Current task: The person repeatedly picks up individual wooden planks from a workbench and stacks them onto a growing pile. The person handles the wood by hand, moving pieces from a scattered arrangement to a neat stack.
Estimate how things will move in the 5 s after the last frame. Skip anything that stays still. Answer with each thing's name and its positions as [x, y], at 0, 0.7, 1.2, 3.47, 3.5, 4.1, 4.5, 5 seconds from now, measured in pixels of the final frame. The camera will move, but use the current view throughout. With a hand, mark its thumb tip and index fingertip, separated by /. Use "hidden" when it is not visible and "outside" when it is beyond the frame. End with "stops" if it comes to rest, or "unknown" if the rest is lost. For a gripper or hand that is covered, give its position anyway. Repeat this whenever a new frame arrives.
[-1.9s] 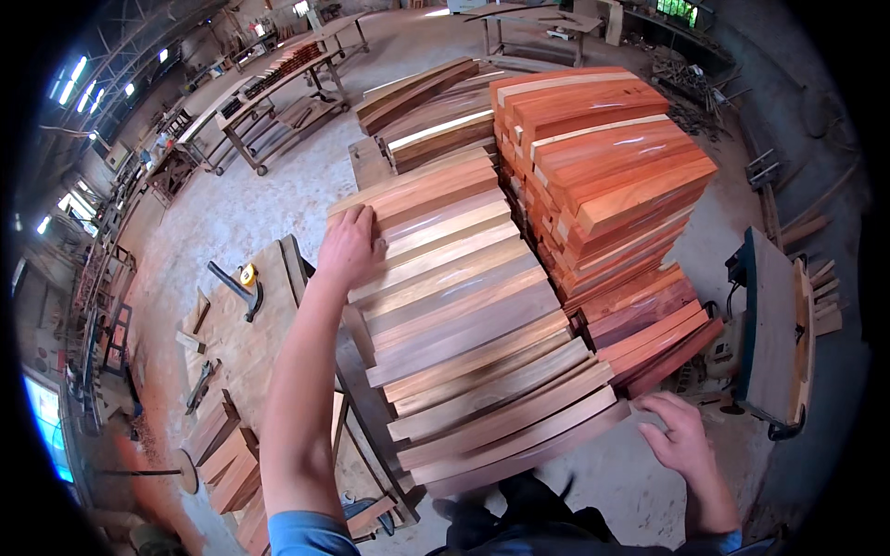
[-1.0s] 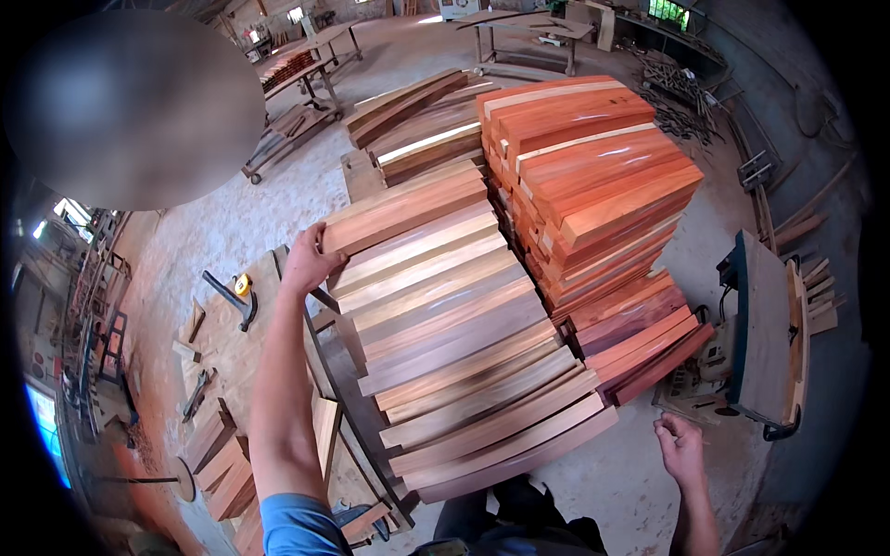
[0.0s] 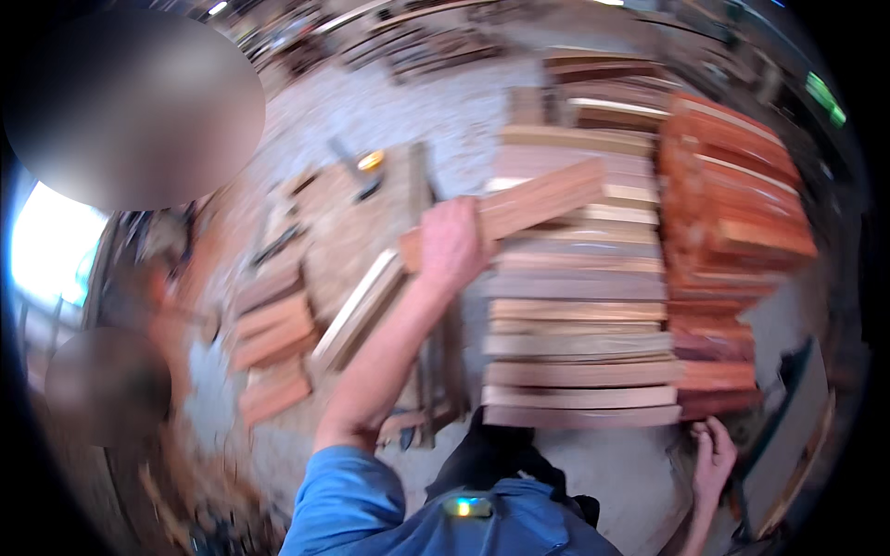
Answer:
orange-brown wooden plank: [508, 211] [278, 382] [271, 384] stops
grey-brown wooden plank: [577, 250] [577, 250] [577, 250] [577, 250] [577, 250] [573, 256] [568, 258] [559, 294]
left hand: [490, 236]/[476, 202] [286, 414]/[268, 391] [272, 403]/[263, 381] [490, 297]/[490, 290] [490, 298]/[488, 290] [497, 254]/[499, 257] [485, 249]/[483, 261] [489, 273]/[490, 271]
right hand: [705, 436]/[708, 421] [634, 407]/[629, 379] [496, 454]/[495, 431] [658, 313]/[667, 292] [656, 315]/[665, 294] [629, 245]/[651, 245] [641, 254]/[660, 252] [613, 324]/[613, 274]

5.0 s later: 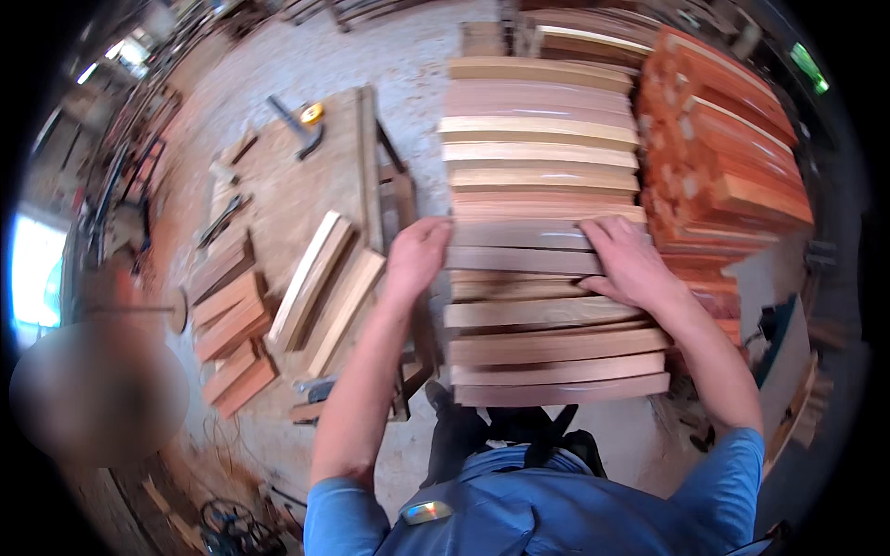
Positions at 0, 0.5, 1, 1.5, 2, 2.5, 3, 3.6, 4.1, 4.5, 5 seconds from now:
grey-brown wooden plank: [526, 246] [486, 251] [340, 398] [292, 384] [282, 361] [247, 412] [166, 375] [160, 282] [201, 251] [204, 249] [216, 254]
left hand: [443, 227]/[445, 224] [414, 352]/[400, 329] [379, 430]/[326, 390] [338, 414]/[299, 380] [318, 419]/[294, 402] [255, 434]/[289, 410] [181, 396]/[205, 378] [179, 318]/[168, 298] [214, 263]/[213, 243] [219, 255]/[219, 250] [221, 254]/[213, 239]
right hand: [591, 281]/[589, 225] [588, 264]/[573, 208] [409, 362]/[376, 343] [343, 380]/[302, 356] [426, 489]/[392, 447] [446, 457]/[437, 429] [389, 456]/[390, 436] [404, 456]/[415, 440] [413, 467]/[428, 456] [414, 465]/[432, 452] [402, 451]/[426, 438]

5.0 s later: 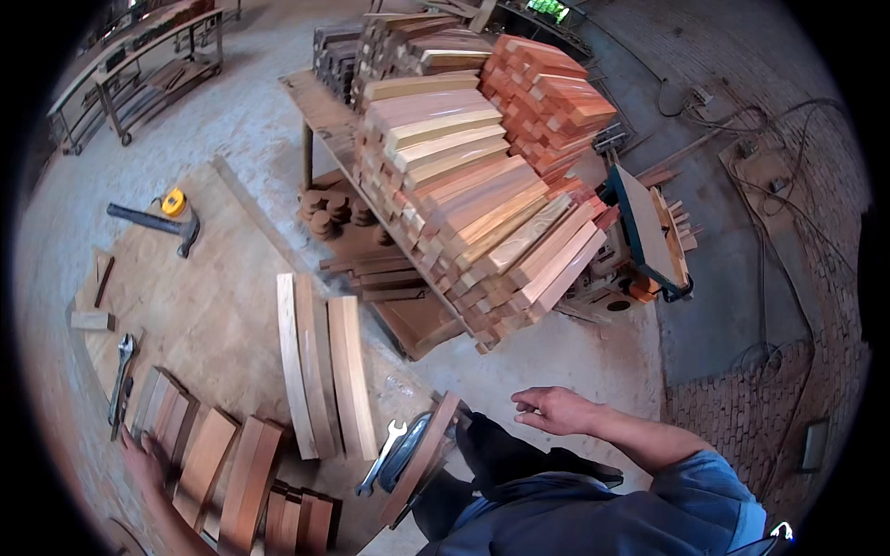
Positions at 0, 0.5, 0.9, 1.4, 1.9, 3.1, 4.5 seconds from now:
left hand: [142, 433]/[121, 420] [283, 392]/[257, 361] [456, 274]/[431, 266] [442, 252]/[420, 254] [439, 245]/[423, 250] [451, 268]/[427, 262] [457, 270]/[441, 262]
right hand: [520, 421]/[517, 401] [559, 211]/[553, 204] [544, 189]/[538, 190] [533, 188]/[523, 189] [537, 186]/[527, 182] [497, 198]/[487, 185] [483, 191]/[475, 189]

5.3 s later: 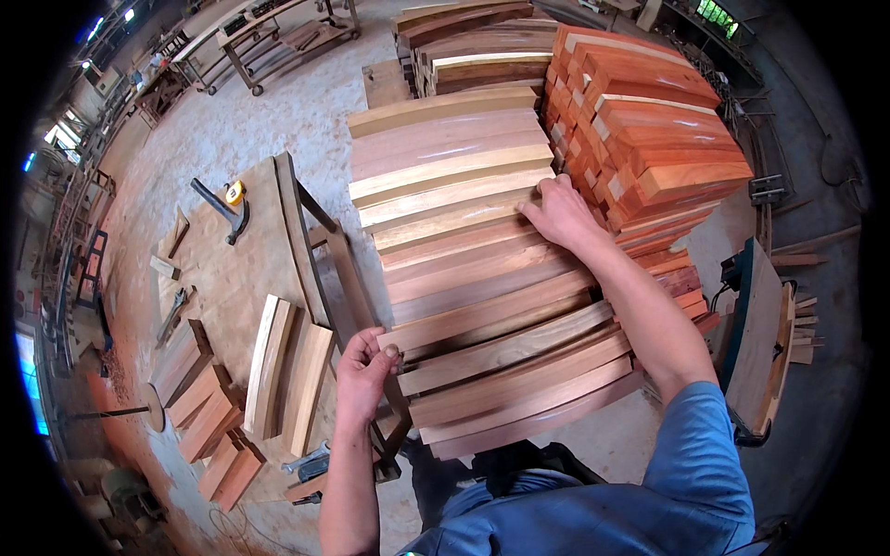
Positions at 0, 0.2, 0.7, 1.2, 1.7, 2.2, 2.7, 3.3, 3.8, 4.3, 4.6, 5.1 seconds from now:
cream wooden plank: [451, 170] [451, 170] [445, 173] [443, 184] [462, 253] stops
pale pink wooden plank: [448, 150] [448, 150] [448, 150] [448, 150] [448, 150] [449, 173] [449, 158] [443, 157] [432, 141] [297, 335] [273, 424] [288, 494]
left hand: [392, 347]/[385, 331] [392, 346]/[386, 330] [393, 347]/[386, 328] [393, 345]/[389, 328] [393, 350]/[387, 332] [392, 347]/[383, 330] [389, 338]/[384, 325] [392, 327]/[391, 318] [376, 359]/[362, 347] [335, 453]/[305, 437] [301, 480]/[268, 464] [309, 513]/[268, 481]
right hand: [526, 207]/[545, 194] [526, 209]/[545, 193] [487, 177]/[488, 158] [487, 190]/[485, 166] [481, 199]/[480, 171] [489, 182]/[486, 158] [473, 163]/[472, 132] [499, 173]/[518, 135] [483, 159]/[484, 117] [363, 324]/[311, 278] [315, 421]/[273, 389] [308, 506]/[285, 485]

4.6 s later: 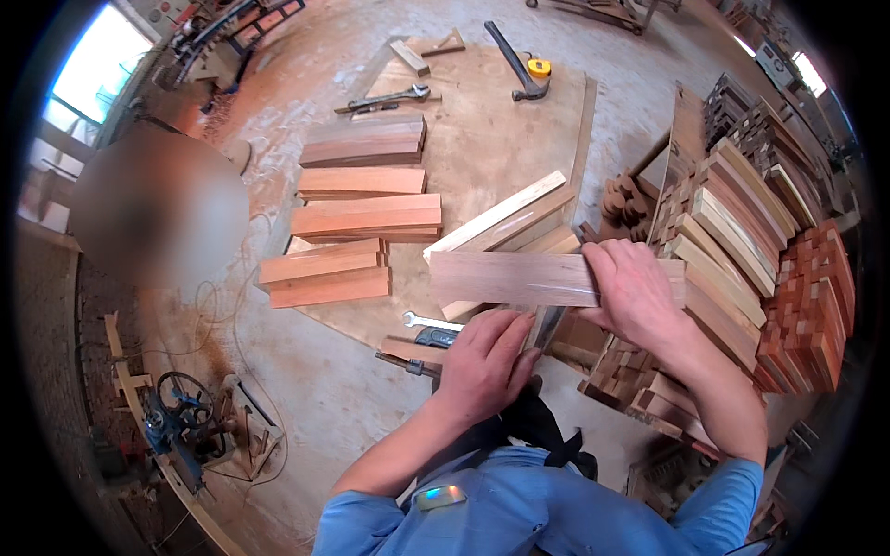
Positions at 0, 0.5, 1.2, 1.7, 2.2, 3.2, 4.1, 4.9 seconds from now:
pale pink wooden plank: [549, 281] [438, 350] [416, 355] [338, 338] [336, 326] [335, 309] stops
thin reddish-brown wooden strip: [414, 353] [414, 353] [414, 353] [457, 360] [442, 355] [533, 375] [554, 455] [566, 429]
blue C-clamp: [437, 338] [437, 338] [437, 338] [437, 338] [437, 338] [437, 338] [481, 350] [475, 356]
left hand: [528, 353]/[527, 315] [425, 382]/[414, 320] [392, 403]/[380, 365] [325, 372]/[312, 339] [323, 348]/[319, 312] [395, 353]/[402, 322] [426, 337]/[437, 318] [437, 351]/[443, 340]
right hand: [585, 309]/[591, 255] [443, 376]/[444, 340] [524, 432]/[535, 417] [492, 404]/[501, 382] [487, 376]/[491, 361] [522, 406]/[520, 403] [545, 485]/[554, 481] [557, 462]/[563, 454]

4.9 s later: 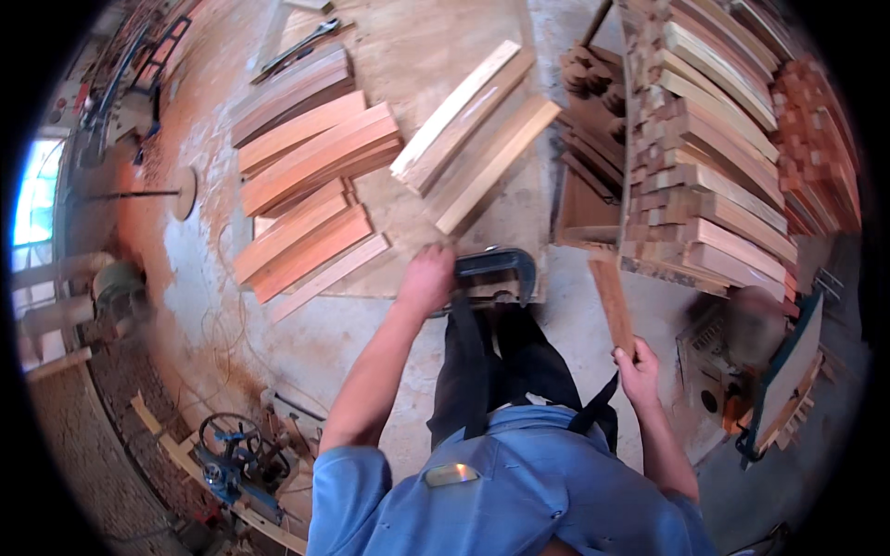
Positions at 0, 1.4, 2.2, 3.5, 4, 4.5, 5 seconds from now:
thin reddish-brown wooden strip: [615, 313] [393, 378] [318, 439] [734, 482] [758, 432] hidden hidden
blue C-clamp: [489, 264] [353, 376] [311, 442] [734, 462] [754, 403] [769, 389] [770, 385]
left hand: [447, 274]/[448, 260] [395, 411]/[382, 384] [350, 455]/[340, 437] [766, 382]/[768, 372] [731, 413]/[725, 397] [538, 402]/[523, 394] [529, 439]/[510, 432]
right hand: [615, 352]/[618, 342] [439, 383]/[431, 379] [362, 462]/[366, 443] [717, 485]/[712, 477] [741, 435]/[737, 430] [773, 405]/[764, 399] [772, 398]/[768, 403]

